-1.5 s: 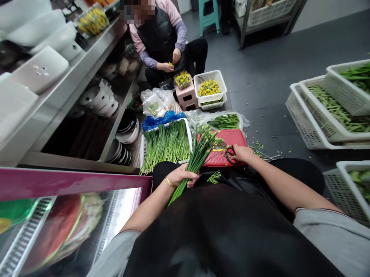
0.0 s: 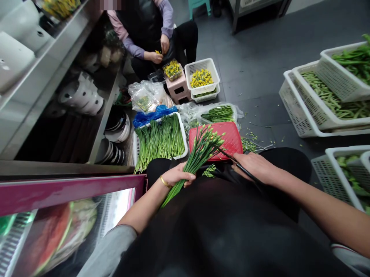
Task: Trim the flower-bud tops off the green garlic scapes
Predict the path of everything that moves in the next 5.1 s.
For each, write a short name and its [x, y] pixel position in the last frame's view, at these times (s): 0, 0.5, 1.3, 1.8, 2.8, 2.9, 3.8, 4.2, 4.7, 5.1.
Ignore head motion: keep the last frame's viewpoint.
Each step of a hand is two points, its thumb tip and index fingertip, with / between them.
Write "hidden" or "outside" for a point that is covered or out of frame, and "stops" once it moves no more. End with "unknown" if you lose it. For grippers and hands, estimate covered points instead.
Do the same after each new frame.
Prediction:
bunch of green garlic scapes: [193, 163] [192, 163] [194, 170] [198, 172] [168, 157] [174, 158] [191, 154] [186, 158] [191, 156] [190, 156]
black scissors: [238, 165] [236, 162] [240, 167] [230, 163] [216, 145] [222, 154] stops
left hand: [195, 179]/[193, 172] [195, 178]/[193, 172] [198, 183]/[195, 176] [199, 188]/[196, 180] [180, 160]/[181, 151] [186, 162]/[184, 158] [201, 166]/[197, 160] [194, 165]/[188, 169] [199, 165]/[190, 169] [199, 166]/[190, 170]
right hand: [233, 164]/[234, 164] [239, 168]/[238, 168] [238, 172]/[242, 174] [228, 166]/[229, 165] [219, 145]/[222, 143] [208, 136]/[208, 133] [215, 137]/[214, 135] [216, 150]/[217, 151] [221, 139]/[224, 141] [217, 142]/[215, 138]

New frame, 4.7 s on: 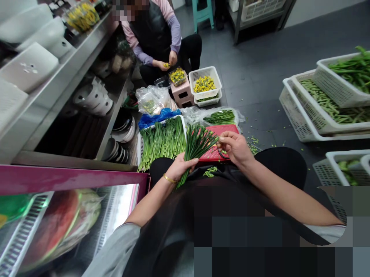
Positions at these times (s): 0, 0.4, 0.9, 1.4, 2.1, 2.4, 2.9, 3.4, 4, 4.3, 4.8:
right hand: [221, 135]/[224, 138] [217, 137]/[216, 135] [229, 117]/[223, 128] [218, 144]/[220, 145] [210, 136]/[212, 138] [214, 140]/[217, 142] [218, 147]/[219, 146] [215, 138]/[214, 136] [212, 135]/[213, 134] [209, 142]/[207, 144] [210, 146]/[211, 148]

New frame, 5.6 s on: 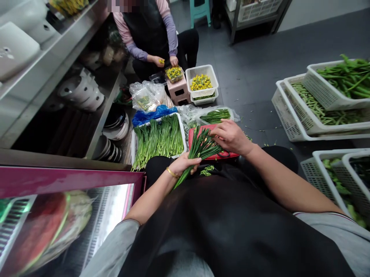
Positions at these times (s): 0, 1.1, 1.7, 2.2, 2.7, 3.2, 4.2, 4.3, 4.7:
bunch of green garlic scapes: [196, 152] [198, 149] [201, 149] [202, 153] [202, 154] [204, 154] [195, 157] stops
left hand: [203, 159]/[196, 161] [205, 158]/[200, 155] [207, 157]/[199, 158] [209, 161]/[206, 159] [209, 161]/[208, 158] [209, 164]/[208, 159] [198, 161]/[195, 165] [197, 155]/[197, 163] [203, 170]/[200, 167]
right hand: [211, 137]/[209, 137] [220, 149]/[221, 151] [222, 153]/[223, 154] [227, 143]/[228, 146] [215, 140]/[216, 142] [231, 131]/[229, 137] [216, 150]/[216, 152] stops

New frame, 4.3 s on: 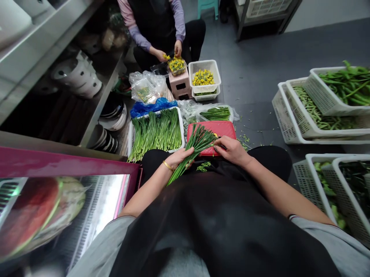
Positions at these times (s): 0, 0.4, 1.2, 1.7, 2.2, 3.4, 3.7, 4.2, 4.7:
left hand: [196, 149]/[195, 157] [201, 165]/[197, 161] [199, 155]/[192, 158] [199, 158]/[191, 161] [201, 158]/[191, 161] [206, 163]/[203, 156] [203, 162]/[202, 153] [205, 163]/[202, 156] [204, 162]/[200, 157]
right hand: [215, 145]/[214, 147] [215, 146]/[214, 147] [234, 132]/[226, 140] [210, 145]/[211, 146] [207, 145]/[206, 146] [205, 148]/[204, 143] [209, 150]/[208, 148] [205, 143]/[204, 140] [206, 143]/[205, 144]

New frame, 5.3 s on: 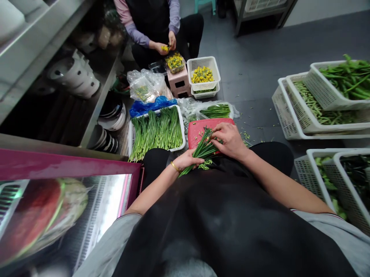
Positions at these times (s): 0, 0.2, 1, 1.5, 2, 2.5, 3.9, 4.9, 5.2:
bunch of green garlic scapes: [199, 152] [199, 153] [202, 156] [201, 155] [201, 156] [202, 157] [193, 116] [164, 109] [172, 109]
left hand: [207, 162]/[202, 157] [207, 163]/[203, 158] [207, 168]/[203, 161] [206, 166]/[203, 161] [202, 167]/[203, 161] [204, 168]/[204, 161] [197, 122]/[203, 117] [173, 104]/[172, 104] [183, 108]/[181, 109]
right hand: [211, 138]/[210, 138] [208, 142]/[207, 141] [205, 147]/[209, 147] [213, 149]/[210, 151] [227, 127]/[222, 134] [208, 137]/[209, 139] [195, 134]/[190, 134] [196, 121]/[189, 125] [192, 122]/[184, 129]

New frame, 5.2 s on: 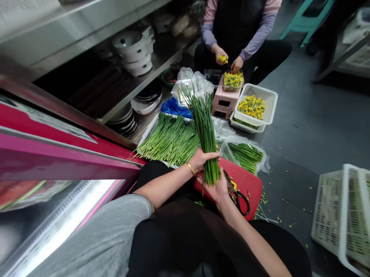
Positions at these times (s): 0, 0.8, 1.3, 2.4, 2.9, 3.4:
bunch of green garlic scapes: [207, 140] [223, 187] [219, 194] [220, 159] [224, 159] [214, 156]
single green garlic scape: hidden hidden hidden hidden [258, 144] outside
left hand: [221, 154]/[217, 148] [217, 215]/[234, 200] [203, 202]/[226, 204] [227, 178]/[223, 171] [224, 174]/[226, 170] [220, 166]/[217, 166]
right hand: [219, 165]/[206, 166] [221, 189]/[221, 177] [224, 200]/[224, 184] [232, 142]/[232, 145] [283, 124]/[282, 131] outside

